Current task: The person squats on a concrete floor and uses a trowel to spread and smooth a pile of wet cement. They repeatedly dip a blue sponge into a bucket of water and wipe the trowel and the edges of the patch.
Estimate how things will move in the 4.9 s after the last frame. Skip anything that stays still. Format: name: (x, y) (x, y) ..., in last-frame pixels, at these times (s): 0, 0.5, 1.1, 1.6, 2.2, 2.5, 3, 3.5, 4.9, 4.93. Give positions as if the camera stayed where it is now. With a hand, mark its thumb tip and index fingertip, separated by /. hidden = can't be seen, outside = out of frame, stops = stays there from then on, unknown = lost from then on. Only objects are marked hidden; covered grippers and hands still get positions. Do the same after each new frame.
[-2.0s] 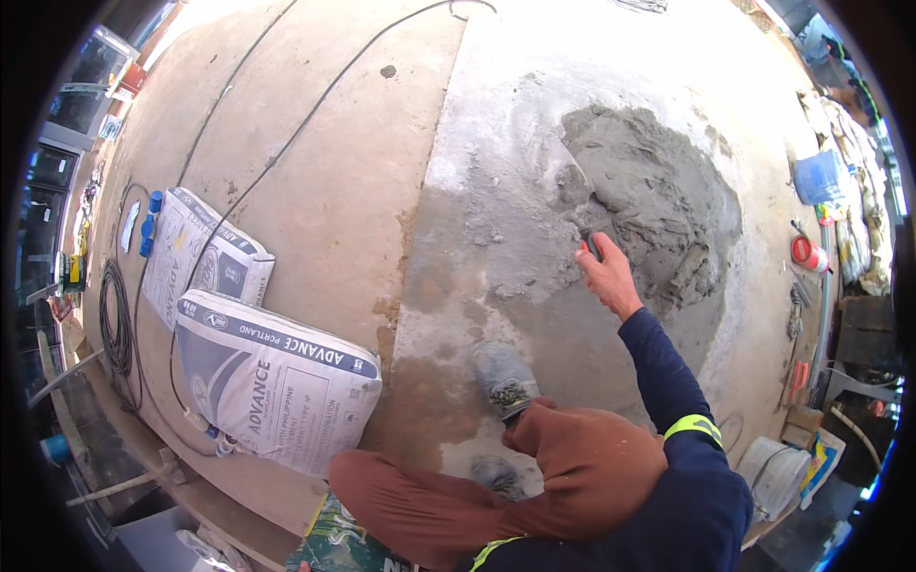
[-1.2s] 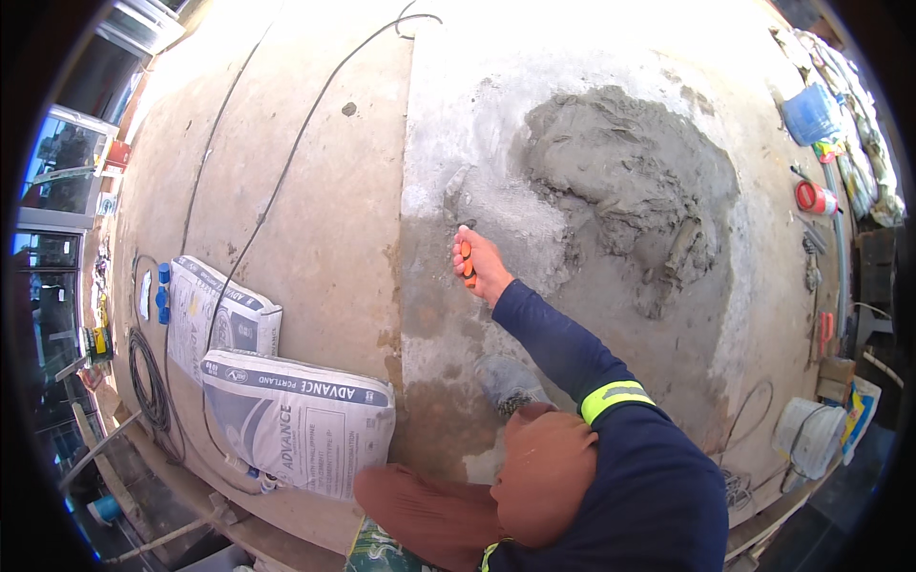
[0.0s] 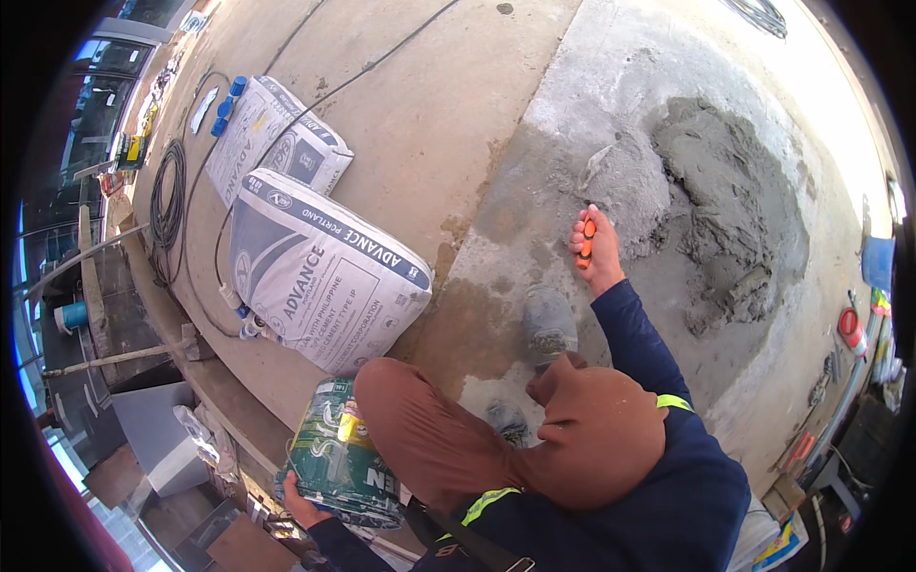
trowel with orange and black handle: (590, 203) (539, 217) (564, 232) (567, 234) (563, 239) (564, 241) (563, 242) (550, 226) hidden hidden
green plastic bucket: (343, 455) (212, 414) (364, 112) (338, 120) (349, 100) (365, 91) (372, 130) (346, 136) (360, 141) (360, 141)
blue sponge-like block: hidden hidden hidden hidden hidden (411, 139) hidden hidden (472, 144) (472, 143)
left hand: (287, 474)/(296, 467) (146, 458)/(152, 435) (332, 52)/(330, 58) (431, 117)/(407, 125) (435, 110)/(411, 103) (431, 156)/(424, 114) (468, 179)/(464, 122) (417, 167)/(401, 125) (480, 172)/(443, 132) (477, 174)/(440, 132)
right hand: (592, 207)/(585, 217) (541, 224)/(539, 237) (564, 242)/(560, 254) (574, 245)/(572, 256) (569, 253)/(570, 263) (567, 259)/(571, 267) (566, 259)/(568, 266) (550, 248)/(553, 257) (615, 222)/(616, 237) (617, 221)/(618, 237)

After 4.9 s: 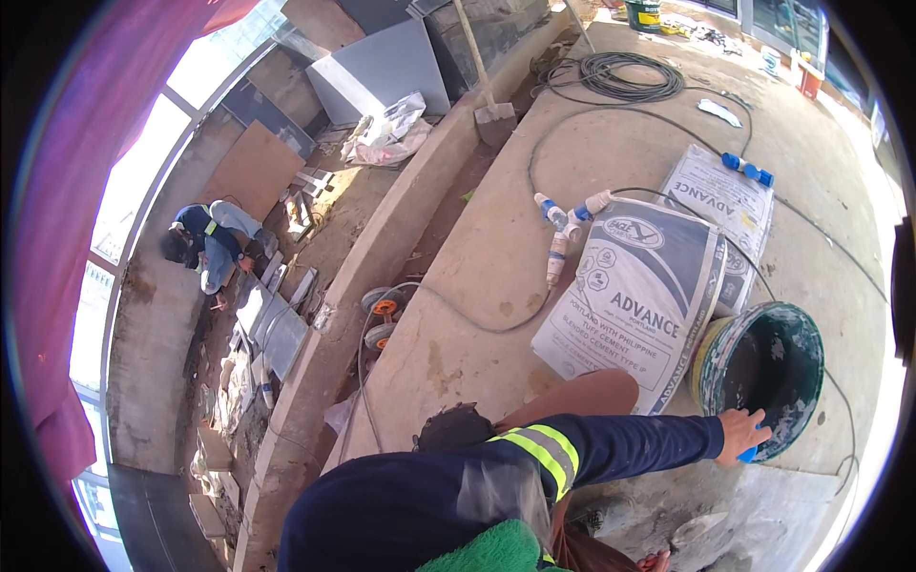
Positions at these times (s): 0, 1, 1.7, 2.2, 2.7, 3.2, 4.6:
trowel with orange and black handle: hidden outside (668, 566) outside (674, 557) outside outside
blue sponge-like block: (747, 453) (714, 372) hidden hidden hidden (718, 383) (715, 560)
left hand: (726, 459)/(756, 429) (704, 368)/(730, 359) (697, 356)/(708, 353) (703, 353)/(708, 350) (694, 343)/(696, 344) (704, 373)/(710, 389) outside/(716, 568)
right hand: (670, 543)/(657, 545) outside outside outside outside outside outside

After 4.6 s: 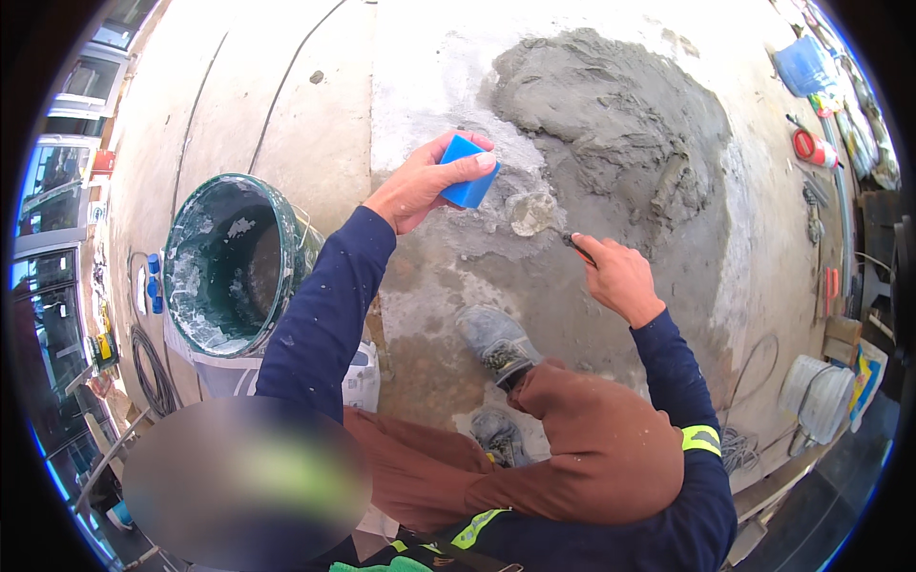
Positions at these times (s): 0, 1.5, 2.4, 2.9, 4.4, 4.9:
trowel with orange and black handle: (551, 229) (574, 203) (571, 218) (570, 206) (572, 207) (570, 215)
blue sponge-like block: (468, 172) (539, 134) (314, 187) (214, 234) (254, 264) (335, 195)
left hand: (488, 158)/(488, 147) (568, 135)/(544, 143) (553, 117)/(547, 159) (216, 204)/(218, 206) (248, 261)/(256, 242) (336, 173)/(357, 155)
right hand: (595, 262)/(579, 239) (604, 253)/(600, 221) (599, 258)/(598, 228) (606, 246)/(601, 215) (606, 244)/(603, 216) (605, 258)/(603, 230)

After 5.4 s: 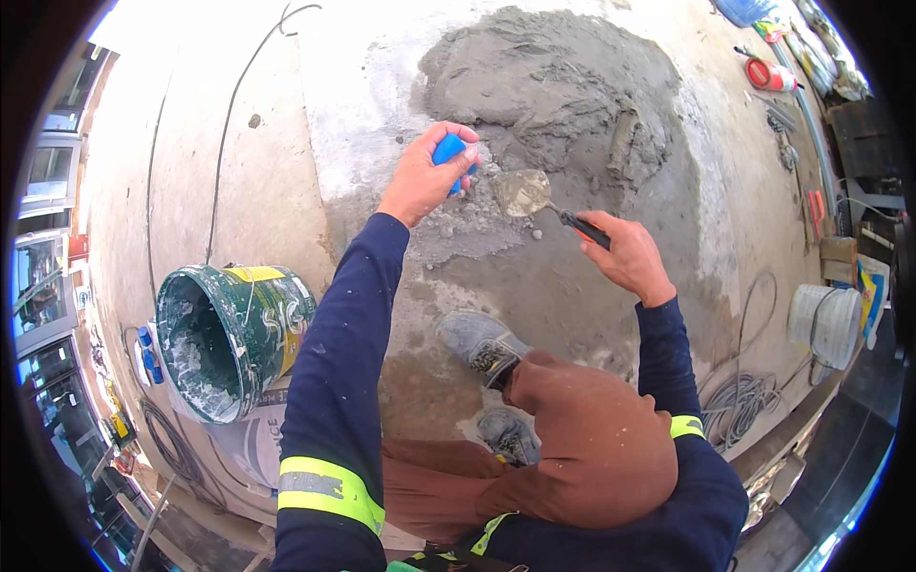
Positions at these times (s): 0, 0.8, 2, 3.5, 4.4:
trowel with orange and black handle: (550, 207) (545, 207) (518, 201) (512, 201) (526, 195)
green plastic bucket: (233, 337) (233, 337) (234, 318) (212, 320) (205, 335)
blue sponge-like block: (452, 159) hidden (194, 409) (176, 414) (286, 322)
left hand: (476, 151)/(473, 146) (491, 112)/(492, 161) (194, 397)/(188, 388) (169, 390)/(169, 396) (280, 326)/(272, 295)
right hand: (589, 246)/(583, 220) (585, 240)/(581, 213) (563, 228)/(555, 200) (558, 230)/(549, 198) (571, 226)/(563, 197)

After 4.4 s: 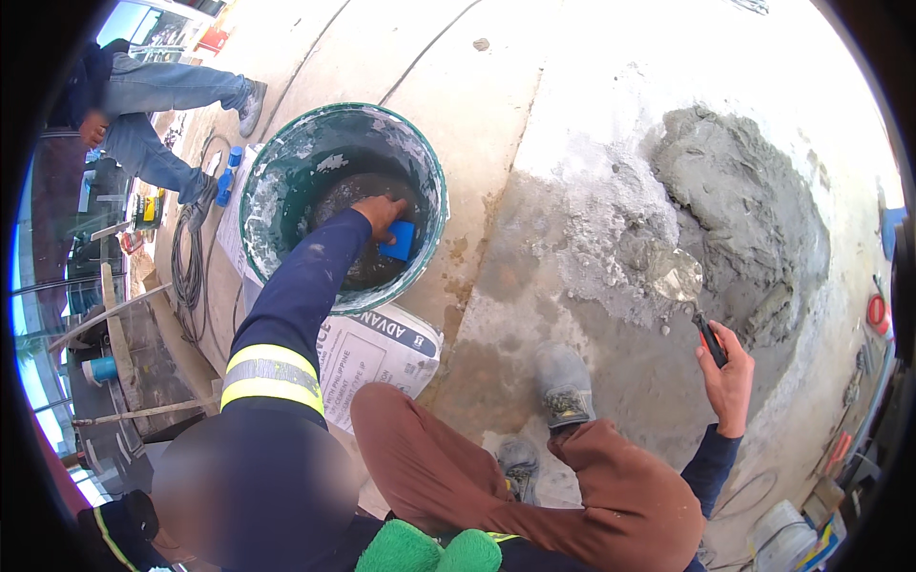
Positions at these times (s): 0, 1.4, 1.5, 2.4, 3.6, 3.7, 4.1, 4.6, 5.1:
blue sponge-like block: (396, 240) (404, 233) (400, 232) (407, 221) (404, 228) stops
left hand: (388, 240)/(399, 207) (395, 245)/(403, 207) (398, 254)/(408, 211) (407, 239)/(405, 206) (398, 250)/(404, 204) (396, 252)/(404, 205) (396, 231)/(405, 215) (399, 223)/(398, 216) (401, 254)/(404, 202)

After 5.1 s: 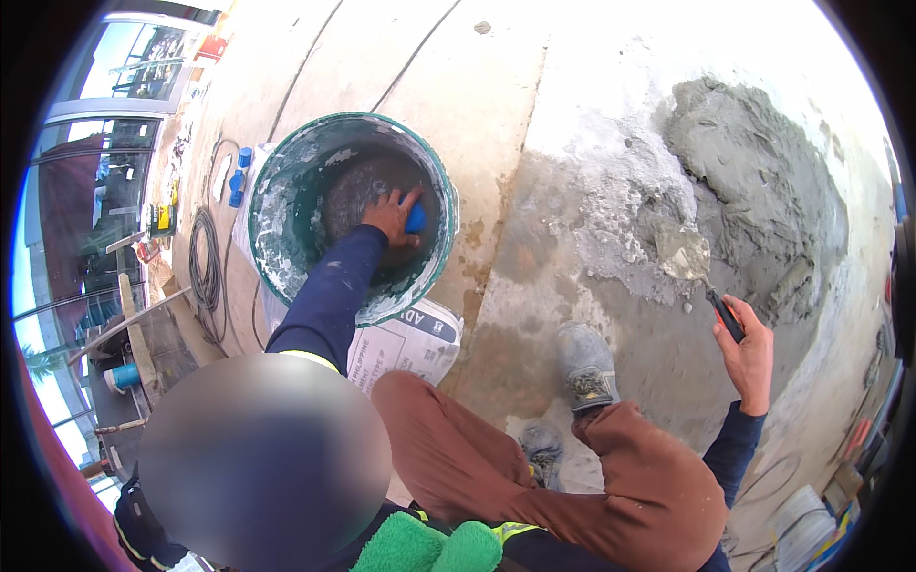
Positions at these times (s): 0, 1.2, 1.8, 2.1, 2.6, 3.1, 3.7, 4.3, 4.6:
trowel with orange and black handle: (703, 282) (708, 291) (704, 284) (704, 287) (711, 295) (712, 294) (711, 278) (688, 140) (675, 140)
blue sponge-like block: (414, 219) hidden (396, 223) (386, 201) (602, 232) (679, 221) (682, 246) (697, 226) (699, 227)
left hand: (415, 244)/(415, 191) (408, 230)/(407, 210) (393, 241)/(398, 199) (383, 186)/(408, 173) (630, 228)/(629, 213) (692, 238)/(693, 215) (706, 250)/(705, 227) (724, 224)/(713, 207) (729, 222)/(718, 202)
right hand: (722, 330)/(728, 301) (726, 342)/(735, 313) (720, 333)/(728, 305) (719, 335)/(727, 308) (713, 344)/(723, 320) (711, 346)/(719, 323) (711, 322)/(718, 298) (698, 177)/(696, 170) (687, 182)/(685, 175)

